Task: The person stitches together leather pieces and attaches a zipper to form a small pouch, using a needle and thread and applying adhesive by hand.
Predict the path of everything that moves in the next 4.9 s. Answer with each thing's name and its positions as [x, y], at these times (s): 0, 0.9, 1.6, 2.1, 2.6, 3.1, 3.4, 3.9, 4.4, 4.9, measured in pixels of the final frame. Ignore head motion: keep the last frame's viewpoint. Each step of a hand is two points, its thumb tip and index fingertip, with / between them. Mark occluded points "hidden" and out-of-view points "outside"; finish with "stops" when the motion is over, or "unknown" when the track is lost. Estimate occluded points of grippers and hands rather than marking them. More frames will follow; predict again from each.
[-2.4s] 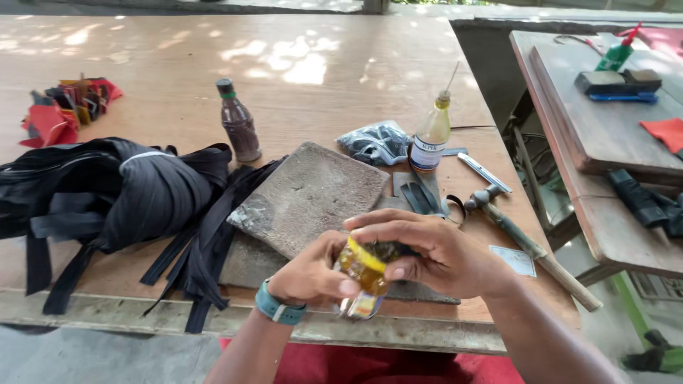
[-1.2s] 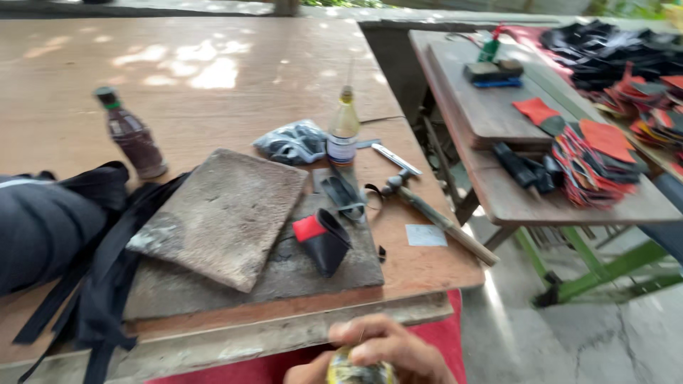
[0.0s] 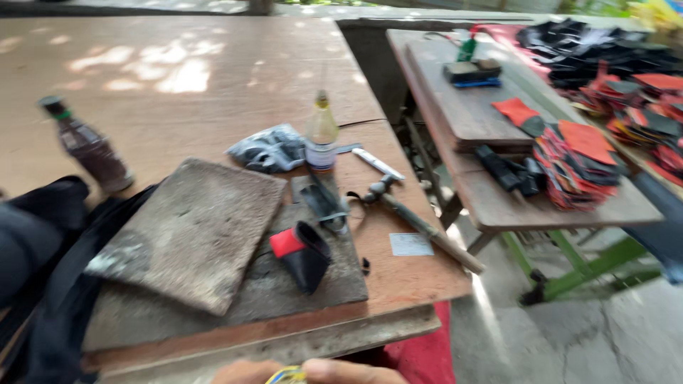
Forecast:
small yellow glue jar: [288, 377] [202, 108] [206, 123] stops
left hand: [255, 336]/[287, 292] [228, 125]/[195, 109] [222, 118]/[187, 98] [272, 353]/[269, 317] [243, 311]/[235, 224] outside/[183, 263] [197, 367]/[148, 283] [256, 318]/[183, 287] [189, 335]/[172, 273] [133, 380]/[173, 260]
right hand: [336, 364]/[335, 358] [417, 276]/[415, 289] [426, 264]/[419, 283] [401, 288]/[391, 278] [329, 359]/[316, 346] [285, 372]/[281, 358] [261, 371]/[252, 344] [253, 314]/[245, 285] [254, 343]/[245, 314] [216, 351]/[207, 294]

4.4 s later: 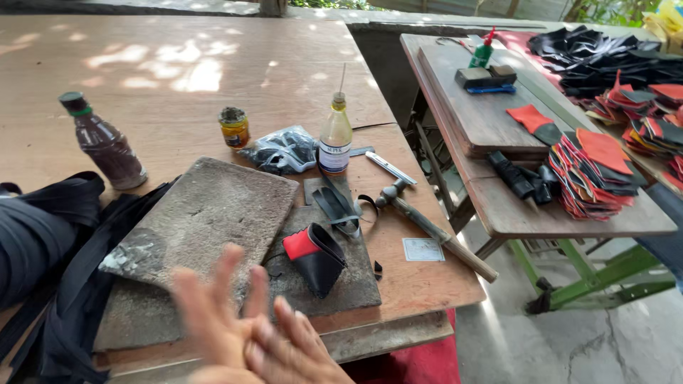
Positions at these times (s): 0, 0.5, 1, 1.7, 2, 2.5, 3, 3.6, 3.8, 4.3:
red and black leather pouch: [315, 258] [315, 258] [315, 258] [315, 258] [315, 258] [315, 258] [315, 258] [340, 246] [364, 244] [353, 250]
square stone slab: [208, 226] [208, 226] [208, 226] [208, 226] [208, 226] [208, 226] [216, 233] [192, 237] stops
left hand: [213, 346]/[194, 280] outside/[197, 267] [180, 374]/[154, 263] outside/[189, 268] [242, 342]/[239, 265] [178, 281]/[170, 227] [182, 247]/[131, 227] [262, 293]/[265, 282] [263, 289]/[270, 282] outside
right hand: [265, 355]/[259, 325] [234, 362]/[231, 304] [268, 381]/[252, 355] [275, 361]/[269, 305] outside/[284, 333] outside [406, 313]/[402, 303] [350, 261]/[379, 211] [378, 261]/[410, 214] [365, 272]/[387, 232]

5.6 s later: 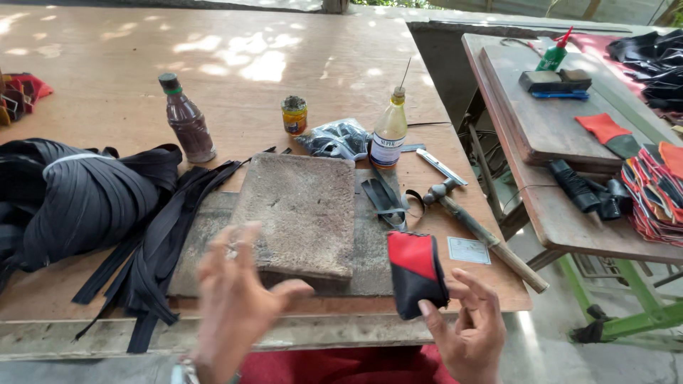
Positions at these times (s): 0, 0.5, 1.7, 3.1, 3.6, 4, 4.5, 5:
red and black leather pouch: [416, 273] [376, 293] [359, 321] [374, 342] [365, 328] [347, 312] [340, 304] [356, 290]
left hand: [313, 289]/[257, 220] [390, 352]/[362, 235] [360, 304]/[374, 278] outside/[359, 285] [378, 377]/[350, 278] [371, 370]/[343, 269] [332, 348]/[358, 279] [302, 295]/[388, 281]
right hand: [424, 302]/[458, 268] [388, 327]/[429, 275] [363, 370]/[385, 282] [412, 352]/[373, 331] [403, 350]/[377, 311] [401, 359]/[372, 311] [401, 363]/[372, 311] [394, 375]/[379, 322]

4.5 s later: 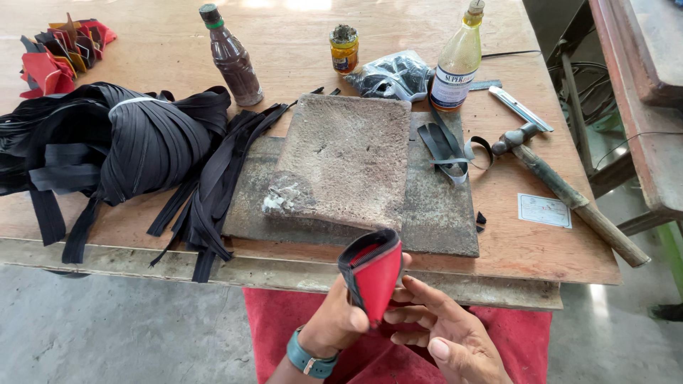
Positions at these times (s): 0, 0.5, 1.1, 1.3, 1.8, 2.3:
red and black leather pouch: [372, 275] [391, 261] [391, 265] [399, 274] [407, 300] [395, 306]
left hand: [361, 321]/[394, 250] [333, 263]/[427, 253] [331, 261]/[422, 249] [344, 268]/[431, 262] [398, 315]/[389, 280] [382, 327]/[380, 310]
right hand: [437, 340]/[408, 282] [429, 351]/[415, 295] [476, 330]/[469, 336] [447, 277]/[476, 218] [419, 313]/[417, 244] [457, 270]/[450, 267]

